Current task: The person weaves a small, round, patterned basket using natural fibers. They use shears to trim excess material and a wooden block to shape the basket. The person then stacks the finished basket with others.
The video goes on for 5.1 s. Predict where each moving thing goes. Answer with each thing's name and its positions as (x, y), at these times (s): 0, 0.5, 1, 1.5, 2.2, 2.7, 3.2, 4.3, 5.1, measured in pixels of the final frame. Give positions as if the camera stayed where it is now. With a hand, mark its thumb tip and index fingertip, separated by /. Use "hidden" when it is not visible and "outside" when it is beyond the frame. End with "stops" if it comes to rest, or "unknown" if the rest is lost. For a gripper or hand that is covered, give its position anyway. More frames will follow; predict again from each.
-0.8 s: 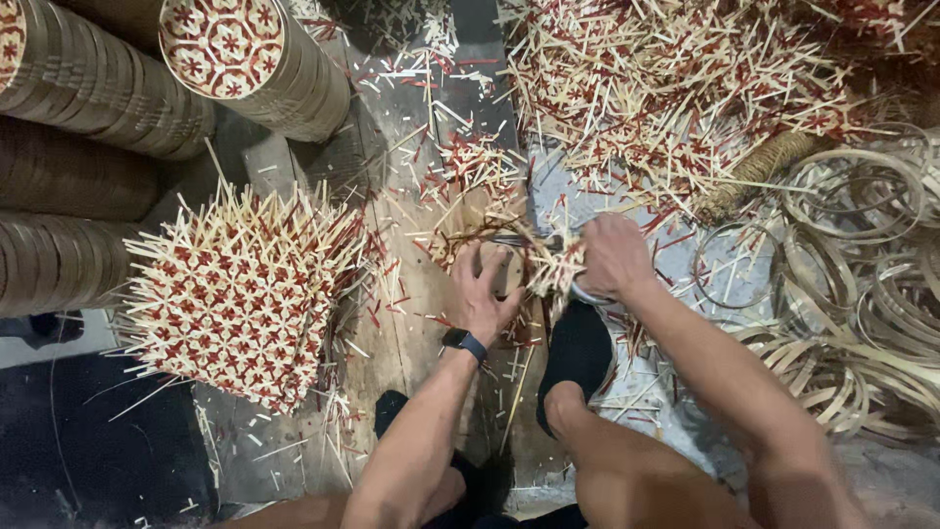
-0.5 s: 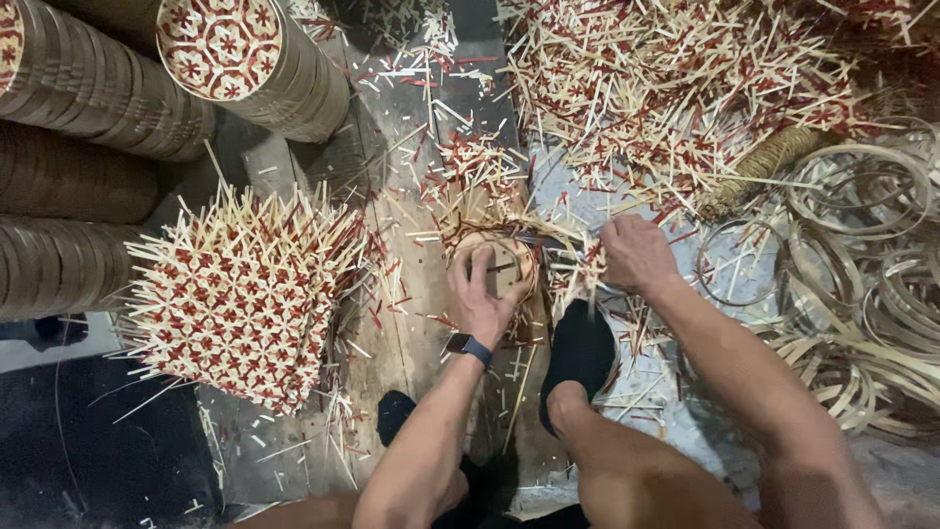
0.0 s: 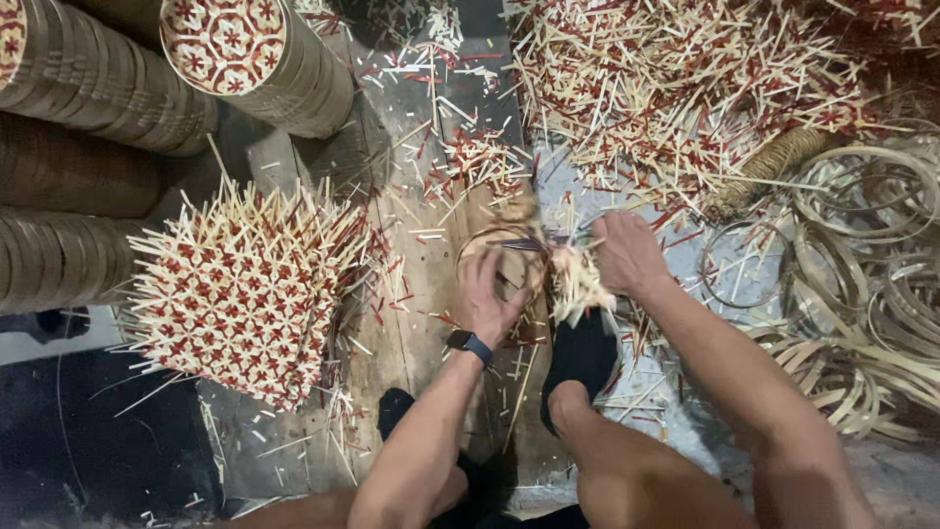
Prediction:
large metal shears: (576, 247) (567, 244) (567, 242) (659, 215) stops
small round patterned woven basket: (501, 264) (502, 268) (499, 270) (501, 269) (513, 271) (508, 273) (503, 268) (498, 260) (442, 258)
left hand: (525, 290)/(499, 246) (525, 290)/(514, 249) (510, 308)/(525, 258) (478, 239)/(459, 227) (494, 219)/(489, 219) (475, 270)/(462, 267) (493, 294)/(498, 291) (459, 244)/(466, 235) (388, 228)/(401, 222)
right hand: (604, 246)/(606, 234) (603, 263)/(607, 235) (597, 256)/(607, 236) (638, 245)/(690, 213) (538, 257)/(543, 255) (543, 271)/(545, 278) (533, 283)/(536, 290) (492, 288)/(524, 252) (544, 268)/(540, 263)

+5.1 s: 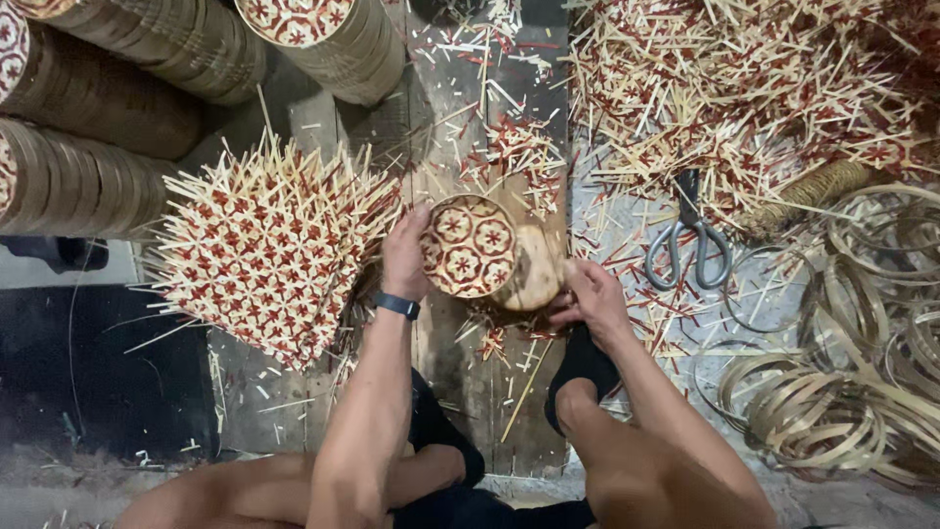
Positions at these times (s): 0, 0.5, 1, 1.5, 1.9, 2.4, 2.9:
small round patterned woven basket: (468, 247) (502, 270) (497, 265) (500, 261) (431, 87) outside outside
left hand: (420, 210)/(431, 206) (484, 231)/(473, 222) (458, 272)/(450, 269) (520, 319)/(522, 290) (412, 162)/(424, 153) (310, 38)/(326, 22) (355, 150)/(317, 107)
right hand: (567, 272)/(563, 266) (551, 274)/(552, 266) (543, 274)/(546, 269) (548, 286)/(551, 284) (565, 301)/(566, 299) (568, 308)/(568, 306) (564, 299)/(564, 297)

